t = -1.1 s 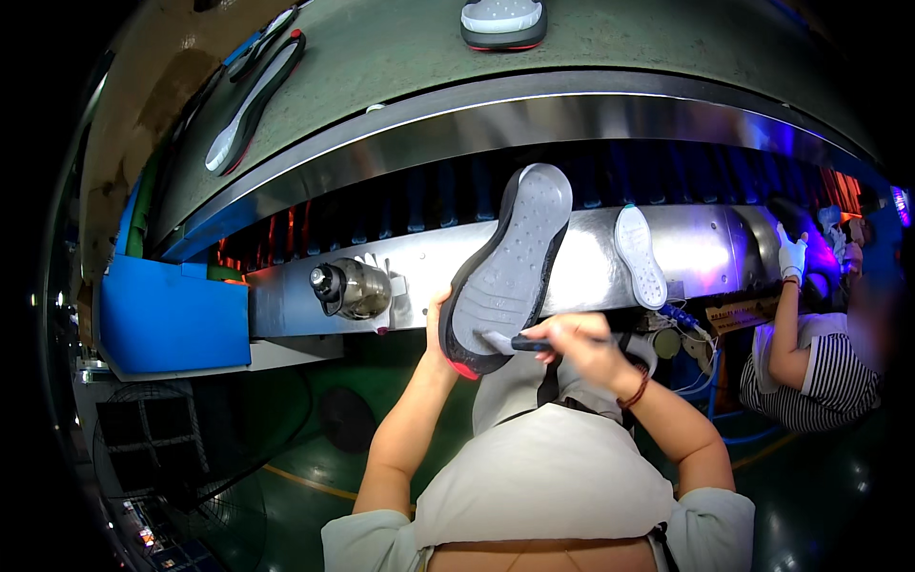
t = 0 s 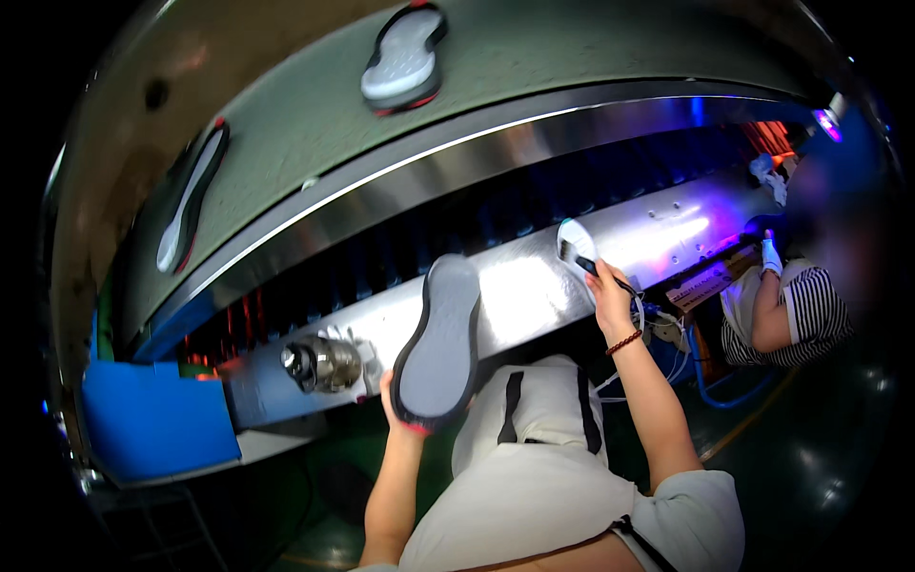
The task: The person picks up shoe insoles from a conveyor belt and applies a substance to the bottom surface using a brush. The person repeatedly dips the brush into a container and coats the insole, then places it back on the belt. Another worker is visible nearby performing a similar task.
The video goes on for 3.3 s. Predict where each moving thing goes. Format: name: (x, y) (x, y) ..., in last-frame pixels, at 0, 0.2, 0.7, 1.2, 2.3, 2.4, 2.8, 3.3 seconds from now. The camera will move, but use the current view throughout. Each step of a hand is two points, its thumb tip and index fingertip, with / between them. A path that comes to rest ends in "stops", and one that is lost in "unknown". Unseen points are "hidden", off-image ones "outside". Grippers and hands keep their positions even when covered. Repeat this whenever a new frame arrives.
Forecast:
gray shoe sole with black rim and red heel: (439, 343) (434, 361) (492, 328) (633, 60) (625, 48) stops
left hand: (386, 371)/(423, 349) (384, 387)/(418, 367) (421, 361)/(456, 347) (574, 64)/(626, 67) (524, 351)/(513, 337) (519, 343)/(510, 326) (484, 358)/(481, 353) (475, 371)/(472, 375)
right hand: (598, 263)/(594, 262) (619, 266)/(611, 265) (598, 278)/(581, 283) (624, 340)/(613, 340) (565, 346)/(564, 351) (554, 352)/(553, 357) (567, 373)/(568, 373) (566, 443)/(567, 442)

